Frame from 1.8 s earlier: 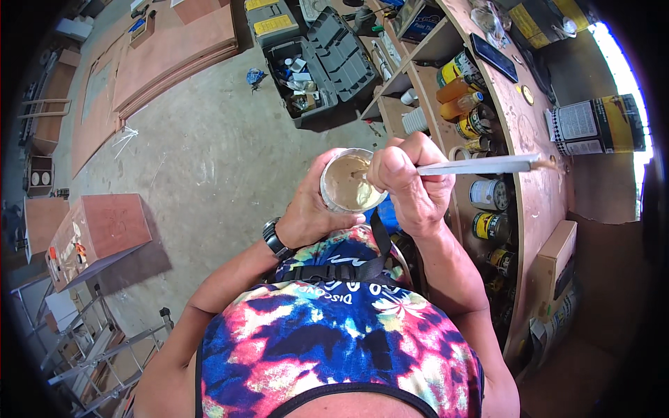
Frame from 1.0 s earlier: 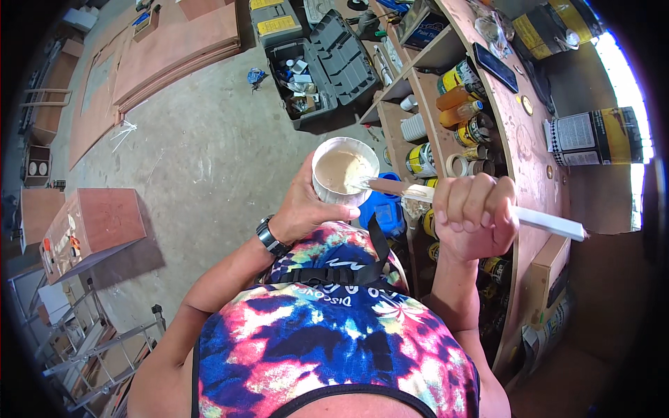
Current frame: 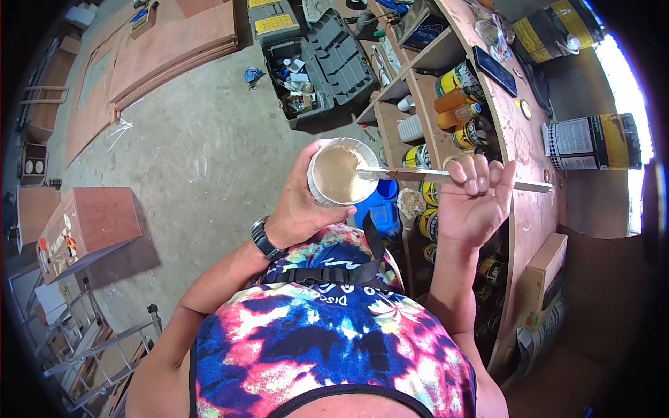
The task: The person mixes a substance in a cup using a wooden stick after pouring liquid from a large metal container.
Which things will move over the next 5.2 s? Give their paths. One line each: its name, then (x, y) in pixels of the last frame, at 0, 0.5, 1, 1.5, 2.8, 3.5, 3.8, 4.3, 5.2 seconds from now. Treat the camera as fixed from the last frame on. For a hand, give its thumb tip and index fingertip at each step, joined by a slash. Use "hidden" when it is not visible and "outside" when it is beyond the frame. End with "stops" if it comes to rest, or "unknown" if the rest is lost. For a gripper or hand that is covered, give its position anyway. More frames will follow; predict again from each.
white plastic cup of beige mixture: (343, 172) (340, 169) (336, 168) (338, 172) (341, 177) (346, 187) (344, 188) (346, 182) (346, 182)
left hand: (355, 212)/(332, 142) (352, 206)/(327, 138) (349, 206)/(321, 137) (347, 206)/(318, 136) (339, 210)/(321, 146) (344, 221)/(328, 154) (343, 223)/(326, 156) (344, 218)/(327, 152) (346, 216)/(329, 151)
right hand: (517, 164)/(498, 182) (509, 162)/(503, 165) (500, 164)/(499, 158) (494, 167)/(490, 162) (462, 179)/(481, 170) (419, 181)/(447, 167) (409, 178)/(431, 163) (449, 176)/(458, 169) (412, 182)/(427, 174)

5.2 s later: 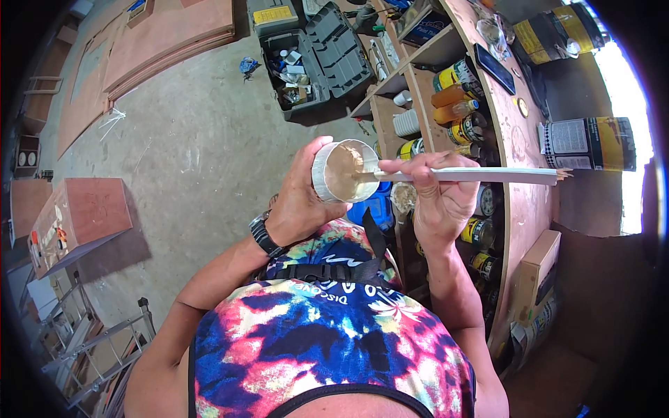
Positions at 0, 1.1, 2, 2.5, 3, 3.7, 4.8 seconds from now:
white plastic cup of beige mixture: (346, 171) (350, 182) (350, 186) (346, 191) (353, 188) (348, 182) (345, 179)
long flat wooden stirring stick: (452, 175) (446, 137) (438, 151) (438, 164) (439, 158) (444, 165) (444, 159)
left hand: (345, 206)/(330, 140) (353, 222)/(347, 151) (353, 225)/(351, 156) (357, 231)/(354, 162) (359, 231)/(356, 160) (356, 223)/(349, 154) (353, 221)/(345, 150)
right hand: (417, 171)/(432, 163) (421, 149)/(410, 151) (397, 149)/(391, 162) (407, 155)/(405, 176) (399, 151)/(401, 171) (411, 163)/(410, 184) (409, 159)/(414, 180)

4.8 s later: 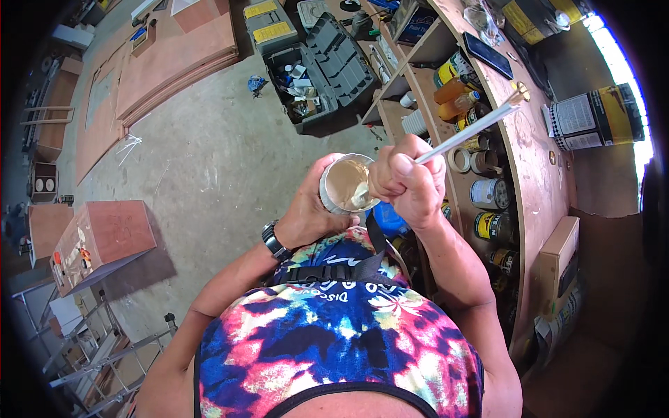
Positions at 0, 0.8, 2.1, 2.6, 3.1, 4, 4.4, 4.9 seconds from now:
white plastic cup of beige mixture: (348, 184) (346, 181) (292, 182) (255, 149) (238, 107) (197, 54) (178, 40) (188, 31)
long flat wooden stirring stick: (434, 153) (425, 161) (323, 126) (303, 80) (298, 52) (253, 28) (222, 16) outside
left hand: (359, 224)/(345, 157) (360, 218)/(345, 153) (302, 216)/(292, 151) (269, 183)/(252, 129) (249, 128)/(219, 90) (206, 68)/(182, 43) (187, 53)/(170, 33) (197, 42)/(182, 24)
right hand: (398, 157)/(407, 177) (387, 168)/(393, 182) (283, 131)/(296, 154) (284, 76)/(278, 89) (278, 47)/(274, 57) (263, 13)/(260, 18) outside/(232, 6) (187, 4)/(186, 3)

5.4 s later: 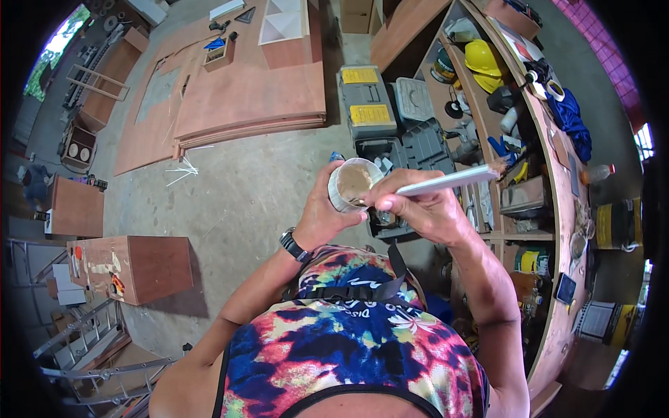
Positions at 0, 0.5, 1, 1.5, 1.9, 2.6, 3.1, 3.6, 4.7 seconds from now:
white plastic cup of beige mixture: (354, 185) (369, 199) (366, 207) (366, 211) (357, 210) (353, 223) (364, 232) (411, 289) (364, 263)
long flat wooden stirring stick: (420, 188) (435, 185) (429, 198) (428, 217) (414, 203) (406, 240) (419, 301) (465, 372) (452, 312)
left hand: (367, 217)/(345, 162) (376, 231)/(360, 173) (375, 240)/(361, 180) (371, 242)/(359, 184) (362, 243)/(351, 184) (354, 254)/(350, 198) (365, 267)/(364, 209) (407, 321)/(410, 268) (364, 293)/(361, 235)
right hand: (382, 204)/(380, 204) (394, 189)/(393, 184) (386, 207)/(383, 206) (386, 213)/(386, 210) (369, 208)/(371, 208) (369, 232)/(371, 227) (411, 315)/(405, 303) (449, 394)/(454, 386) (478, 317)/(473, 313)

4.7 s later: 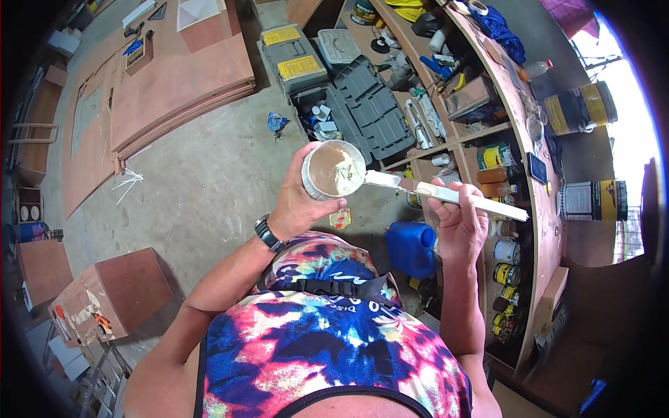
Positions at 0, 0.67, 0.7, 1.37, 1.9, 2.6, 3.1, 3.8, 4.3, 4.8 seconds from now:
white plastic cup of beige mixture: (333, 170) (255, 119) (253, 114) (212, 38) (191, 38) (193, 34) (190, 35) (200, 9) (270, 10) (347, 103)
long flat wooden stirring stick: (441, 193) (364, 114) (360, 108) (353, 32) (321, 25) (267, 3) (265, 1) (277, 3) outside (376, 122)
left hand: (344, 203)/(321, 143) (270, 139)/(226, 103) (268, 132)/(224, 99) (228, 42)/(196, 40) (208, 38)/(183, 40) (200, 36)/(183, 36) (197, 36)/(181, 37) (209, 11)/(191, 7) (263, 26)/outside (328, 122)/(371, 79)
right hand: (469, 189)/(462, 187) (411, 99)/(399, 107) (408, 93)/(395, 102) (377, 21)/(366, 29) (343, 14)/(332, 19) outside outside outside outside (367, 92)/(374, 91)

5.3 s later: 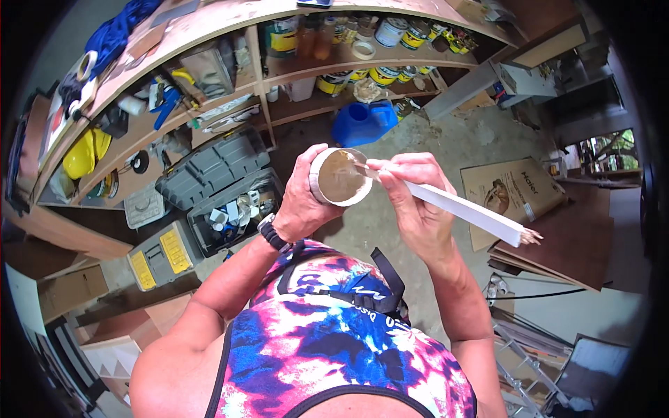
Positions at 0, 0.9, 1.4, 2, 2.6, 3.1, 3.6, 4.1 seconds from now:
white plastic cup of beige mixture: (341, 177) (438, 127) (466, 112) (455, 70) (474, 75) (477, 82) (472, 75) (464, 74)
long flat wooden stirring stick: (434, 196) (505, 114) (536, 107) (526, 75) (506, 71) (519, 80) (519, 77) (515, 74)
left hand: (349, 206)/(325, 147) (446, 152)/(428, 109) (476, 134)/(459, 97) (468, 90)/(446, 60) (485, 89)/(464, 64) (488, 97)/(469, 73) (483, 89)/(464, 65) (477, 89)/(456, 65)
right hand: (381, 179)/(390, 171) (477, 113)/(481, 109) (521, 104)/(525, 99) (526, 83)/(528, 77) (513, 65)/(511, 65) (521, 85)/(522, 80) stops

